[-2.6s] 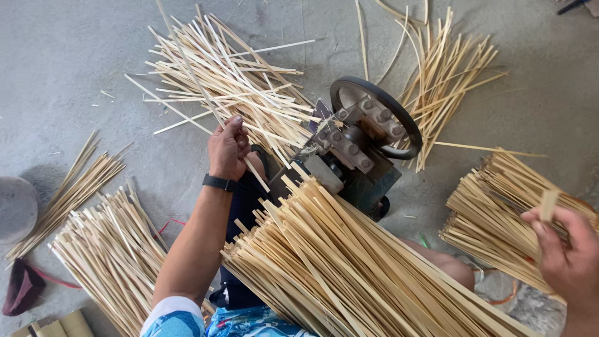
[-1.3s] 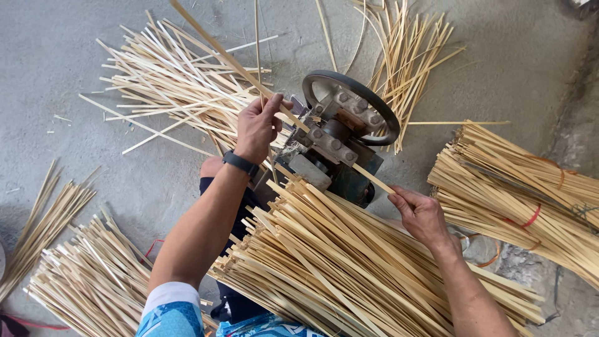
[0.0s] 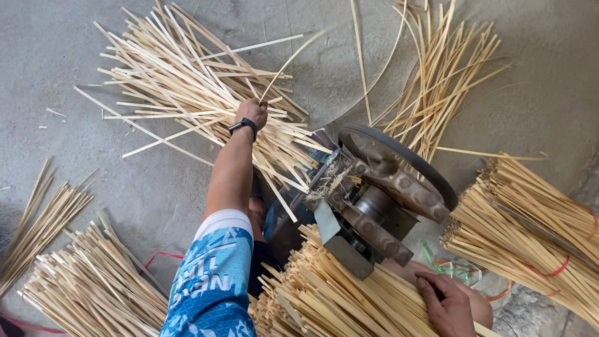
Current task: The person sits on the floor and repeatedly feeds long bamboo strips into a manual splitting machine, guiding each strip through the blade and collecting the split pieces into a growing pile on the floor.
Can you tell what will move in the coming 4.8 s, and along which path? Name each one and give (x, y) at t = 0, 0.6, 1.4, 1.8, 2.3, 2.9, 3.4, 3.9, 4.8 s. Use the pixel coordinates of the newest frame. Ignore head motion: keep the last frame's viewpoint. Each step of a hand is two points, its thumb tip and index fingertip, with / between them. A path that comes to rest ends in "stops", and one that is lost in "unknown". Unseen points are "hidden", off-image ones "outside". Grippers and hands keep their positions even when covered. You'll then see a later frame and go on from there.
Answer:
handful of split bamboo strips: (279, 73) (267, 79) (261, 82) (228, 50) (405, 231) (280, 131) (287, 132) (235, 118) (204, 135)
bamboo strip: hidden hidden hidden hidden outside (452, 269) (328, 175) (225, 98) hidden
left hand: (266, 105)/(262, 108) (261, 120)/(252, 118) (256, 123)/(250, 124) (242, 83)/(247, 89) (370, 272)/(371, 285) (302, 161)/(305, 169) (313, 156)/(318, 161) (264, 118)/(276, 122) (207, 119)/(228, 116)
right hand: (420, 282)/(419, 275) (418, 279)/(417, 272) (419, 277)/(418, 270) (431, 270)/(431, 260) outside/(551, 328) (435, 263)/(433, 258) (421, 261)/(417, 253) (421, 300)/(420, 291) (439, 317)/(438, 309)

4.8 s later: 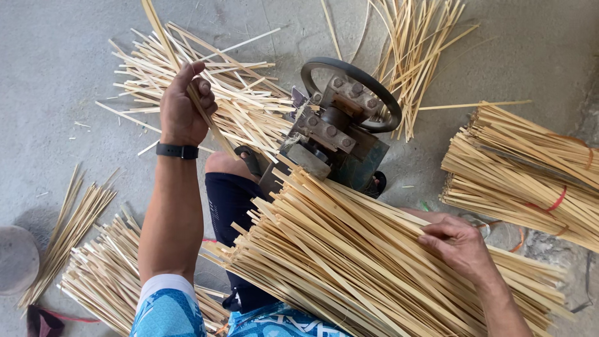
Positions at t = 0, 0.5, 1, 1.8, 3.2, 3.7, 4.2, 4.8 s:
handful of split bamboo strips: (185, 80) (212, 73) (235, 80) (219, 70) (199, 64) (227, 81) (236, 77) (185, 64)
bamboo strip: hidden (456, 217) (430, 207) (204, 51) hidden hidden hidden hidden
bamboo strip: hidden hidden hidden hidden hidden (435, 199) (279, 100) (212, 88)
left hand: (185, 64)/(203, 65) (236, 82)/(242, 87) (273, 96)/(272, 93) (246, 73)/(254, 79) (210, 56)/(228, 62) (259, 87)/(259, 95) (262, 79)/(270, 84) (202, 51)/(219, 60)
right hand: (425, 239)/(424, 232) (443, 213)/(441, 210) (419, 203)/(418, 202) (417, 224)/(415, 221) (428, 228)/(424, 223) (410, 196)/(412, 186) (409, 222)/(408, 212) (418, 217)/(421, 203)

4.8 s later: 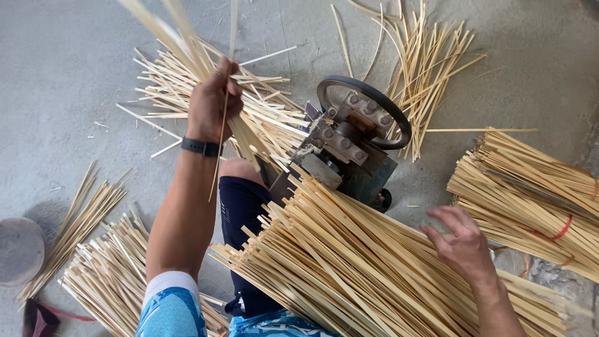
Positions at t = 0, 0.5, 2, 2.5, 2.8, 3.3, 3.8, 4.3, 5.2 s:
handful of split bamboo strips: (204, 70) (276, 126) (184, 96) (192, 91) (236, 84) (257, 81) (196, 74) (226, 80) (233, 99)
bamboo strip: (227, 94) (394, 136) hidden hidden hidden hidden hidden hidden hidden
bamboo strip: hidden hidden hidden (461, 226) (426, 204) (290, 105) hidden hidden hidden
bamboo strip: hidden hidden hidden hidden hidden hidden (439, 241) (435, 218) hidden
left hand: (221, 59)/(236, 68) (285, 173)/(296, 183) (199, 111)/(215, 116) (222, 111)/(231, 115) (268, 109)/(270, 107) (282, 92)/(288, 97) (212, 68)/(227, 73) (253, 89)/(254, 100) (261, 105)/(261, 112)
right hand: (420, 227)/(424, 214) (403, 134)/(412, 124) (418, 239)/(416, 231) (448, 220)/(446, 217) (415, 200)/(414, 198) (404, 226)/(403, 220) (425, 237)/(423, 235) (423, 208)/(422, 204) (409, 193)/(409, 192)

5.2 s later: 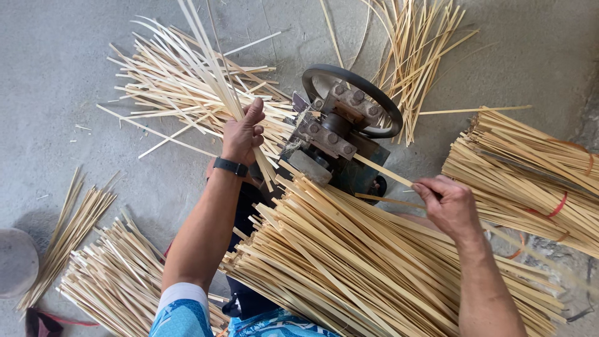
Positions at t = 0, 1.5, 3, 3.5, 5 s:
handful of split bamboo strips: (227, 95) (202, 85) (233, 97) (234, 96) (177, 68)
left hand: (257, 100)/(258, 107) (234, 98)/(233, 107) (263, 103)/(263, 106) (263, 104)/(263, 106) (195, 61)/(200, 60)
right hand: (413, 187)/(413, 185) (413, 193)/(411, 184) (415, 259)/(412, 252) (448, 227)/(444, 231) (405, 237)/(404, 233)

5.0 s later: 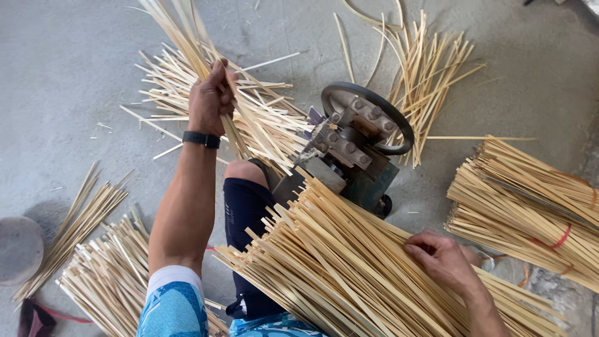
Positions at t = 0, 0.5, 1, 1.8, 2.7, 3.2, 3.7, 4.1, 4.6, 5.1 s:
handful of split bamboo strips: (204, 70) (188, 79) (187, 90) (261, 100) (260, 98) (261, 99) (268, 98) (270, 98) (265, 94) (264, 98)
bamboo strip: hidden hidden (447, 251) (415, 215) hidden hidden hidden hidden hidden hidden
bamboo strip: hidden hidden hidden hidden (454, 256) (467, 244) hidden hidden hidden hidden
bamboo strip: hidden hidden hidden hidden hidden hidden (414, 212) (373, 177) hidden hidden
bamboo strip: hidden hidden hidden hidden hidden hidden hidden hidden (446, 227) (369, 184)
left hand: (222, 65)/(226, 65) (204, 74)/(220, 78) (202, 94)/(215, 96) (289, 112)/(287, 115) (286, 106)/(284, 110) (286, 110)/(284, 113) (294, 112)/(291, 111) (297, 110)/(294, 111) (291, 109)/(289, 109) (286, 108)/(284, 109)
right hand: (406, 248)/(405, 245) (406, 248)/(405, 245) (444, 251)/(441, 249) (422, 222)/(419, 220) (446, 254)/(443, 246) (437, 228)/(440, 221) (413, 221)/(415, 209) (412, 251)/(413, 244) (437, 229)/(436, 224) (409, 227)/(413, 213)

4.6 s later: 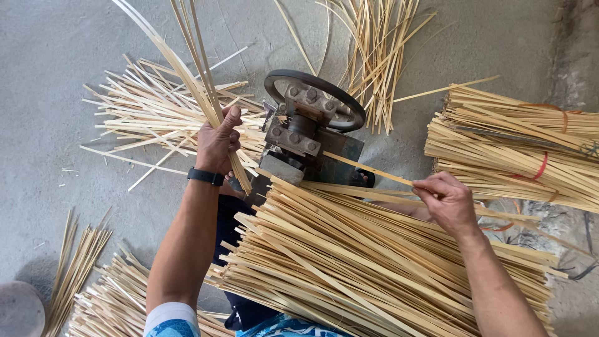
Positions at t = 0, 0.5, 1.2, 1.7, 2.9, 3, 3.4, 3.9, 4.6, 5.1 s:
handful of split bamboo strips: (206, 101) (206, 105) (199, 100) (194, 102) (217, 104) (219, 103) (216, 97) (208, 103) (210, 102) (206, 91)
bamboo strip: (421, 186) (339, 163) hidden hidden hidden hidden hidden hidden hidden hidden
bamboo strip: hidden hidden (377, 176) (319, 151) hidden hidden hidden hidden hidden hidden
bamboo strip: hidden hidden (460, 204) (439, 196) (379, 181) (339, 158) hidden hidden hidden hidden
bamboo strip: hidden hidden hidden hidden (382, 190) (382, 190) (398, 189) (411, 182) hidden hidden
left hand: (235, 110)/(237, 110) (230, 110)/(232, 111) (228, 109)/(227, 111) (221, 110)/(222, 112) (243, 110)/(245, 111) (244, 108)/(247, 110) (243, 107)/(244, 108) (233, 108)/(234, 108) (235, 106)/(238, 107) (232, 96)/(237, 103)
right hand: (413, 191)/(412, 185) (386, 195)/(389, 180) (386, 186)/(387, 176) (398, 201)/(397, 196) (390, 194)/(390, 187) (389, 203)/(390, 191) (374, 194)/(375, 178) (412, 186)/(410, 184) (392, 194)/(397, 184) (407, 205)/(407, 203)

